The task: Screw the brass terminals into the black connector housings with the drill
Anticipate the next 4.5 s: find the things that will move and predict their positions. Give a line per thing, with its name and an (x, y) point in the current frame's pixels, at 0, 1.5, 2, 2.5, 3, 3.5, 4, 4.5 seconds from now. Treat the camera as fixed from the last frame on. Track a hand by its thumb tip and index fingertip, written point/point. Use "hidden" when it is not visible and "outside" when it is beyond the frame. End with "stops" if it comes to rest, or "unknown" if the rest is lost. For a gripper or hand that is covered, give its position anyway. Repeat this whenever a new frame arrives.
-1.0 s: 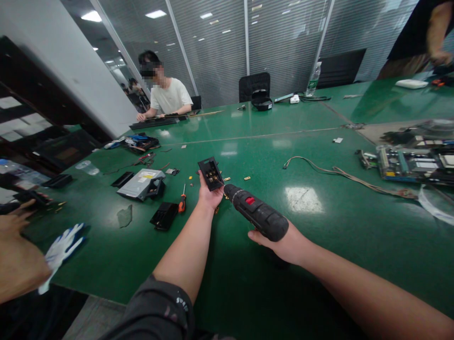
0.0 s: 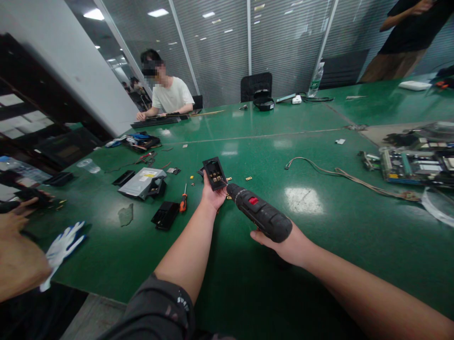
black connector housing with brass terminals: (215, 174) (215, 173) (216, 172) (214, 173) (214, 173) (221, 174) (227, 175) (227, 174)
black and red cordless drill: (260, 213) (271, 201) (270, 201) (262, 207) (258, 210) (259, 210) (262, 209) (265, 208)
left hand: (205, 171)/(218, 172) (204, 171)/(219, 170) (206, 170)/(219, 171) (204, 171)/(217, 172) (204, 172)/(216, 173) (211, 170)/(223, 171) (217, 171)/(234, 170) (215, 169)/(234, 172)
right hand: (251, 234)/(257, 231) (258, 220)/(258, 211) (256, 218)/(258, 214) unknown

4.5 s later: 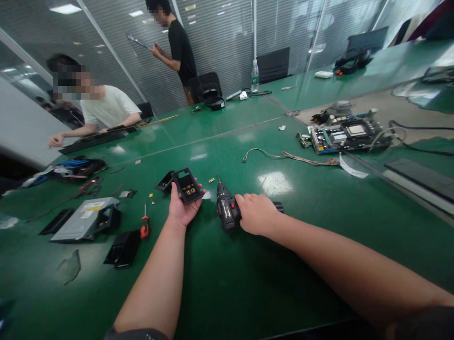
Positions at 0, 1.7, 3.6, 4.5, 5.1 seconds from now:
black connector housing with brass terminals: (187, 185) (190, 185) (173, 186) (176, 186) (177, 186)
black and red cordless drill: (228, 209) (226, 214) (215, 218) stops
left hand: (173, 183)/(194, 180) (174, 182)/(196, 179) (164, 189)/(176, 183) (169, 189)/(178, 182) (169, 188)/(178, 181)
right hand: (244, 215)/(239, 205) (208, 332)/(219, 318) (211, 242)/(217, 239) (212, 241)/(213, 233) (212, 241)/(220, 238)

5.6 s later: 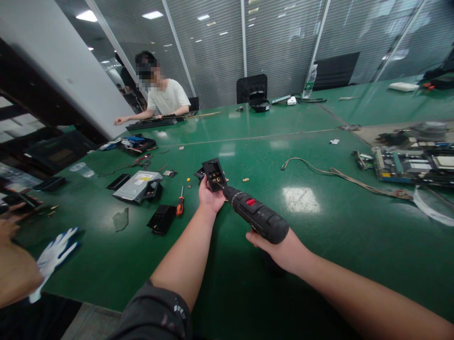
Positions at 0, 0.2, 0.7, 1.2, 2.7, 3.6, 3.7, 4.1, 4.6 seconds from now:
right hand: (245, 236)/(253, 236) (247, 235)/(252, 235) (247, 237)/(255, 239) (249, 230)/(247, 220) (245, 239)/(249, 235) stops

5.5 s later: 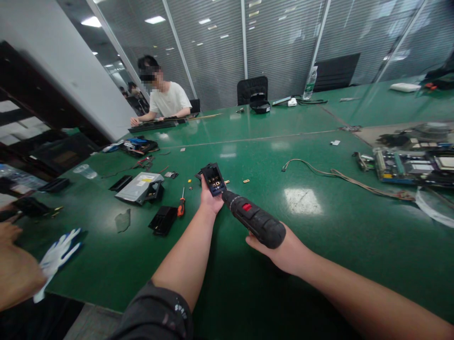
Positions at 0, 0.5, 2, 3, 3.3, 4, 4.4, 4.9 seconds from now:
black and red cordless drill: (254, 218) (254, 219) (254, 219) (254, 219) (254, 218) (259, 219) (259, 216) (255, 205)
right hand: (246, 240)/(250, 237) (246, 240)/(250, 238) (246, 240)/(250, 238) (246, 241)/(251, 237) (247, 240)/(250, 237) (249, 239)/(252, 238) (248, 238)/(254, 238) (251, 226)/(243, 212)

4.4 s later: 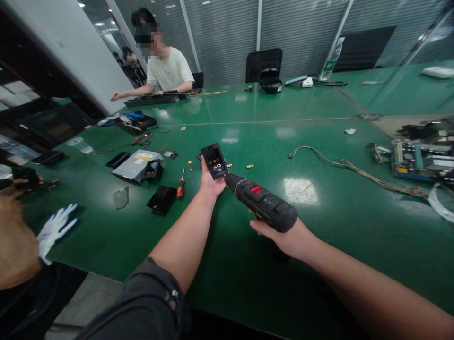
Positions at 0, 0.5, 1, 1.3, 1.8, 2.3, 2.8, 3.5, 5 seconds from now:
black connector housing with brass terminals: (214, 161) (209, 159) (207, 154) (206, 155) (218, 157) stops
black and red cordless drill: (262, 202) (259, 191) (256, 183) (255, 184) (271, 194) (269, 190) stops
left hand: (202, 152)/(218, 155) (194, 152)/(212, 153) (193, 149)/(211, 150) (194, 151)/(210, 150) (203, 151)/(219, 152) stops
right hand: (249, 224)/(255, 224) (253, 211)/(244, 197) (253, 202)/(248, 195) (251, 203)/(249, 195) (261, 212)/(265, 209) stops

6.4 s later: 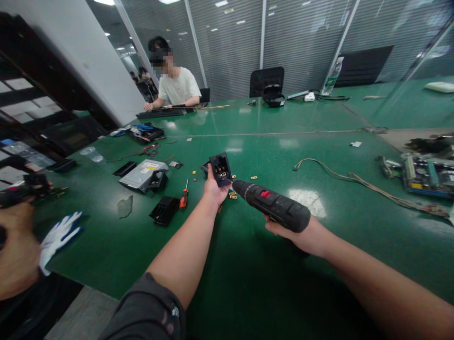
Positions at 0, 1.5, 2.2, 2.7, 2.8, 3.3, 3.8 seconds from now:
right hand: (265, 226)/(271, 226) (264, 226)/(258, 210) (264, 226)/(262, 216) stops

